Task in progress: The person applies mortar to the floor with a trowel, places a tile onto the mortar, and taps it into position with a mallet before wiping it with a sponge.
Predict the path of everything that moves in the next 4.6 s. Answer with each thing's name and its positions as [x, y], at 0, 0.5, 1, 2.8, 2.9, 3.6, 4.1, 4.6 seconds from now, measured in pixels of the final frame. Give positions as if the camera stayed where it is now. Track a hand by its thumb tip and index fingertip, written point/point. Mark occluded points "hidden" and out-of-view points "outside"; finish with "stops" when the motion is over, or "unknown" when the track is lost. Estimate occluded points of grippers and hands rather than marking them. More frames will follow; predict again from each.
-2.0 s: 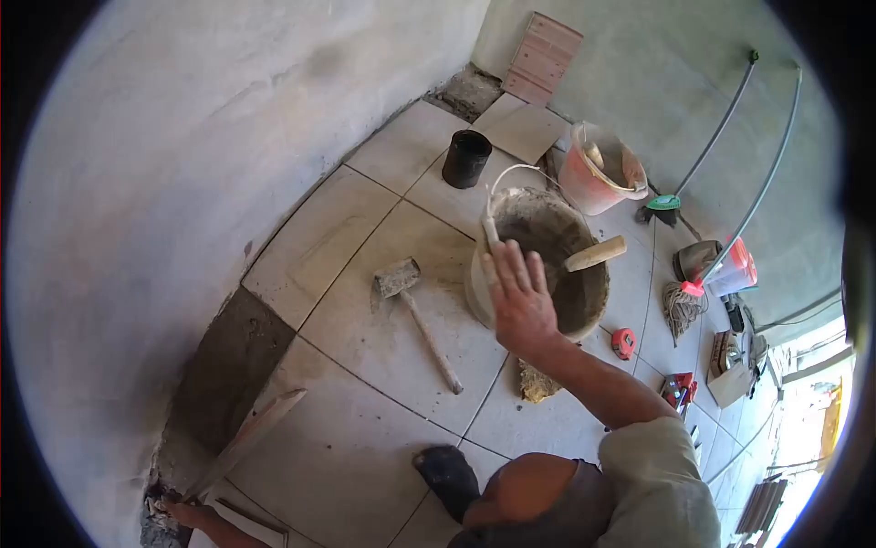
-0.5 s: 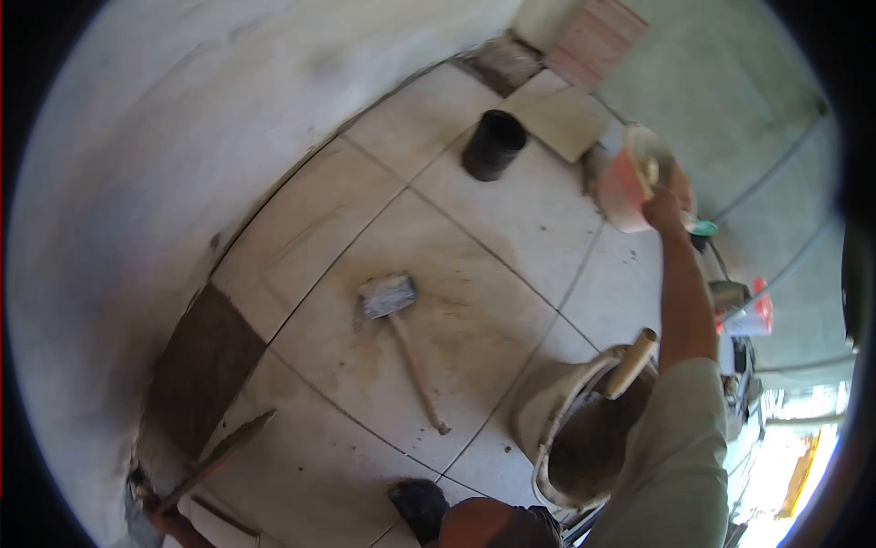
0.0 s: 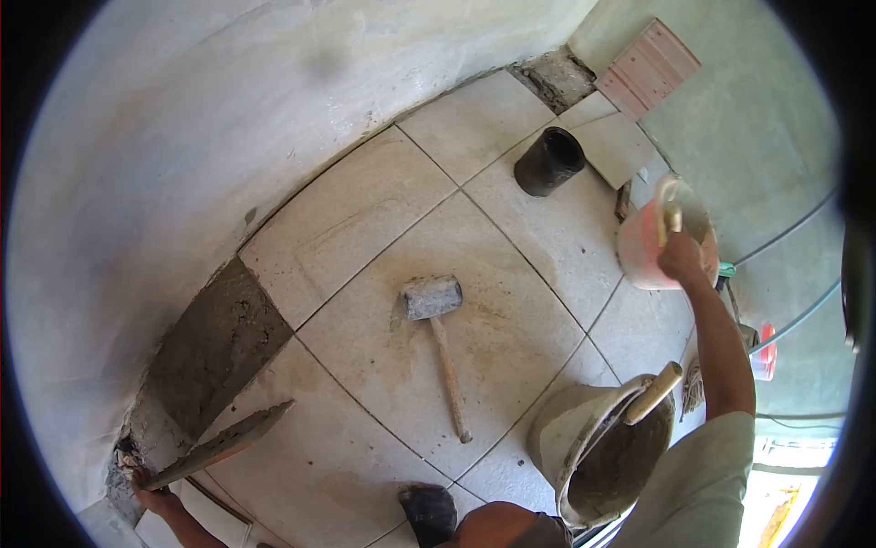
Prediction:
pink cement bucket: [664, 236] [585, 280] stops
wooden-handled trowel: [672, 223] [598, 353] [615, 312] [316, 329] [248, 336] [171, 401] [190, 376] [192, 372]
cut beige floor tile: [219, 445] [219, 421] [222, 423] [225, 437] [225, 441] [216, 452] [225, 440] [224, 442]
left hand: [130, 480]/[131, 467] [125, 461]/[130, 454] [130, 470]/[132, 458] [139, 479]/[138, 472] stops
right hand: [668, 252]/[669, 249] [615, 410]/[616, 387] [640, 343]/[643, 326] [369, 364]/[363, 321] [285, 367]/[294, 330] [192, 396]/[195, 389] [219, 380]/[219, 369] [223, 374]/[223, 363]

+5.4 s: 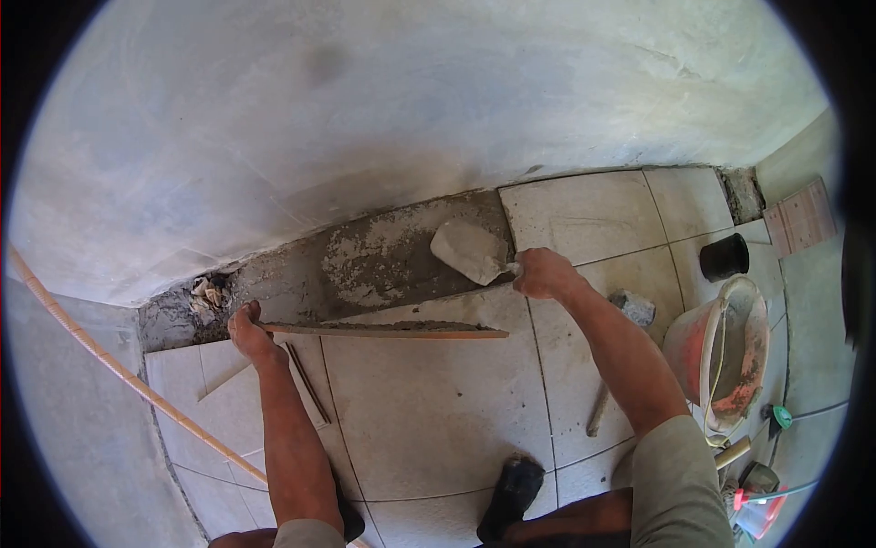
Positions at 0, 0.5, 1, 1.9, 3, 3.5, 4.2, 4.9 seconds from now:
wooden-handled trowel: [487, 258] [490, 252] [483, 243] [496, 222] [530, 222] [734, 270] [738, 379] [676, 299]
cut beige floor tile: [383, 330] [384, 329] [383, 330] [383, 328] [382, 327] [377, 316] stops
right hand: [520, 283]/[524, 270] [522, 281]/[523, 273] [528, 274]/[523, 260] [535, 262]/[531, 249] [559, 261]/[561, 248] [750, 327]/[749, 315] [740, 408]/[745, 404] [696, 338]/[699, 316]

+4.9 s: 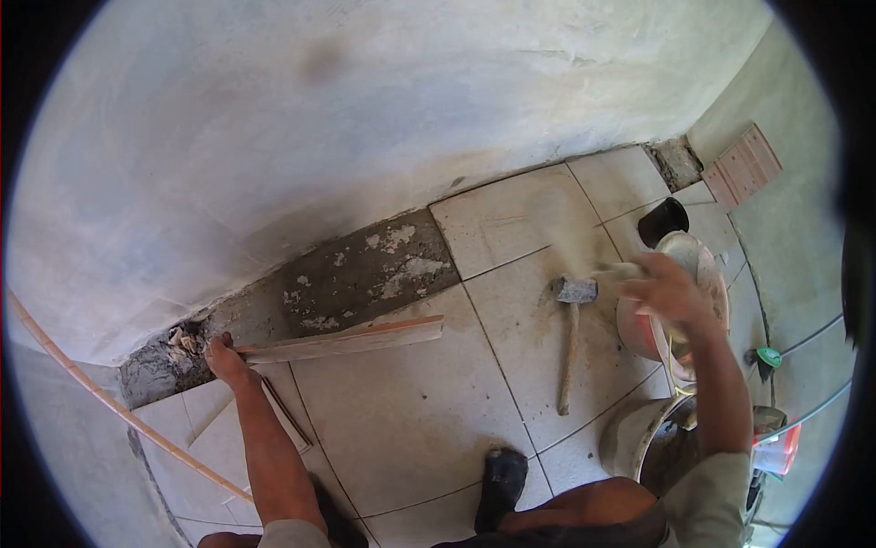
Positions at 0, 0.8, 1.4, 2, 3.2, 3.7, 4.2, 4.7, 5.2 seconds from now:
wooden-handled trowel: [600, 263] [426, 272] [425, 266] [425, 260] [718, 289] [692, 318] [718, 306] [443, 250] [425, 256]
right hand: [626, 292]/[629, 274] [440, 286]/[448, 292] [437, 280]/[448, 290] [441, 290]/[443, 287] [728, 315]/[737, 305] [700, 345]/[705, 338] [733, 329]/[734, 328] [494, 266]/[495, 255] [465, 271]/[462, 259]

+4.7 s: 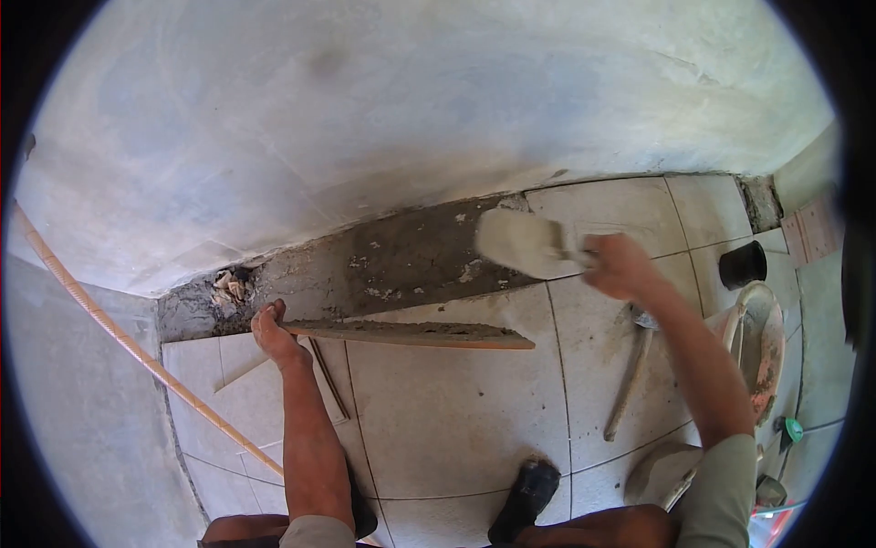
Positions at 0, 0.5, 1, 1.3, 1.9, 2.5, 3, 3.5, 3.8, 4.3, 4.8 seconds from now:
wooden-handled trowel: [541, 247] [518, 248] [554, 240] [532, 246] [495, 235] [780, 352] [746, 420] stops
cut beige floor tile: [408, 333] [410, 333] [410, 331] [410, 328] [412, 325] [401, 318] [403, 320] [398, 311] [418, 265] [432, 252] [440, 251]
left hand: [268, 310]/[269, 303] [269, 307]/[270, 300] [268, 305]/[270, 299] [269, 303]/[272, 298] [271, 303]/[273, 296] [265, 293]/[275, 290] [264, 295]/[269, 293] [266, 307]/[270, 297] [303, 276]/[302, 273] [330, 254]/[327, 254] [339, 258]/[333, 257]
right hand: [592, 277]/[595, 265] [559, 275]/[557, 260] [590, 270]/[590, 258] [572, 272]/[572, 261] [534, 262]/[537, 257] [784, 394]/[787, 396] [616, 355]/[625, 337] [506, 333]/[520, 334] [521, 282]/[539, 290] [527, 252]/[543, 257] [530, 251]/[544, 254]

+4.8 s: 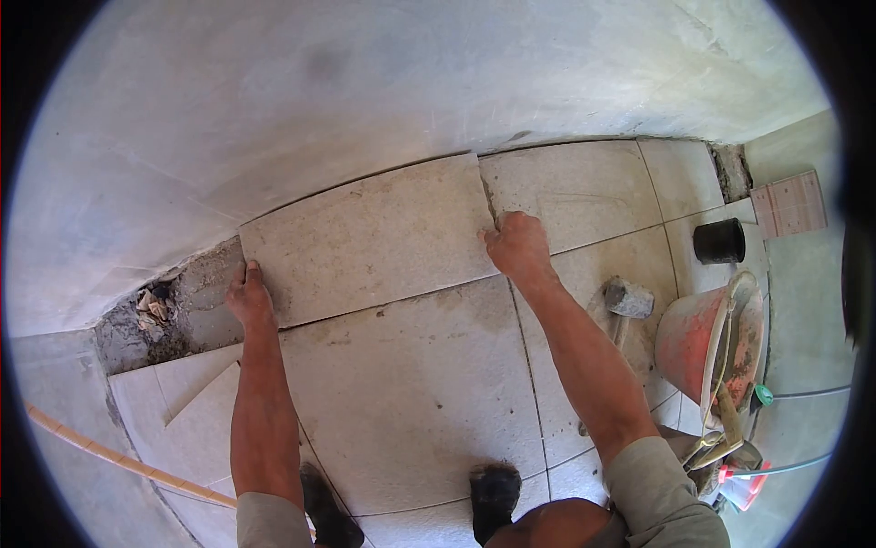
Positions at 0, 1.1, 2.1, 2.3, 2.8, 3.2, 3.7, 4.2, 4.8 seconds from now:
rubber mallet with wooden handle: [623, 323] [623, 323] [623, 323] [619, 330] [513, 269] [477, 287] [510, 259] [445, 246] [464, 263]
left hand: [253, 262]/[249, 259] [258, 260]/[249, 260] [403, 259]/[387, 221] [428, 276]/[412, 232] [432, 279]/[413, 233] [431, 278]/[412, 232] [426, 276]/[407, 234] [419, 248]/[403, 216] [419, 250]/[402, 217]
right hand: [485, 235]/[503, 237] [492, 243]/[498, 234] [615, 334]/[643, 322] [604, 346]/[623, 342] [519, 293]/[507, 316] [484, 307]/[476, 336] [520, 277]/[497, 312] [463, 272]/[471, 288] unknown

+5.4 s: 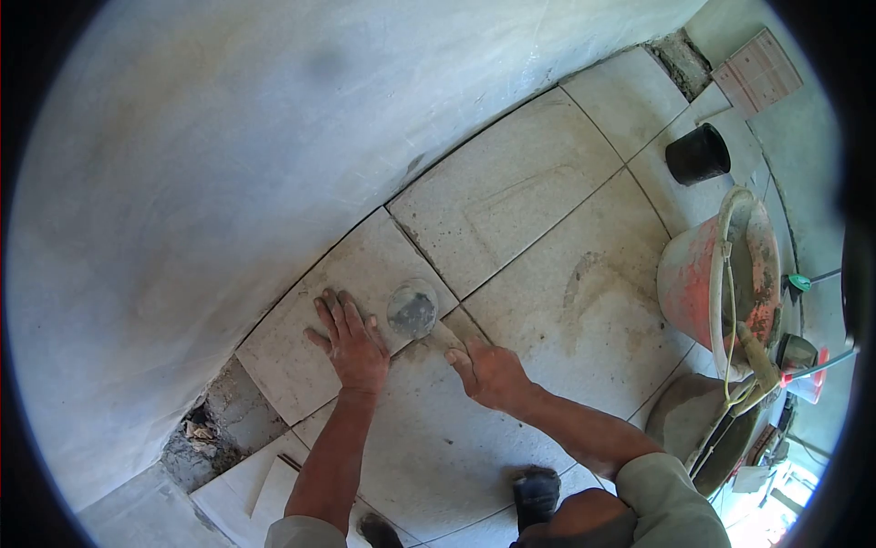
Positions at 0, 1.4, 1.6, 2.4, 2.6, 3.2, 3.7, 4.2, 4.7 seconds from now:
rubber mallet with wooden handle: [434, 329] [431, 315] [431, 319] [423, 336] [410, 353] [436, 358] [604, 300] [600, 307] [600, 307]
left hand: [371, 321]/[344, 296] [368, 321]/[343, 298] [365, 323]/[341, 301] [285, 402]/[252, 404] [289, 408]/[263, 413] [292, 410]/[271, 414] [378, 399]/[344, 385] [471, 359]/[451, 333] [250, 444]/[236, 423]
right hand: [449, 360]/[470, 361] [441, 349]/[448, 357] [444, 350]/[454, 363] [433, 364]/[444, 391] [416, 381]/[434, 404] [444, 396]/[460, 400] [602, 338]/[614, 330] [638, 174]/[645, 170] [694, 142]/[691, 141]

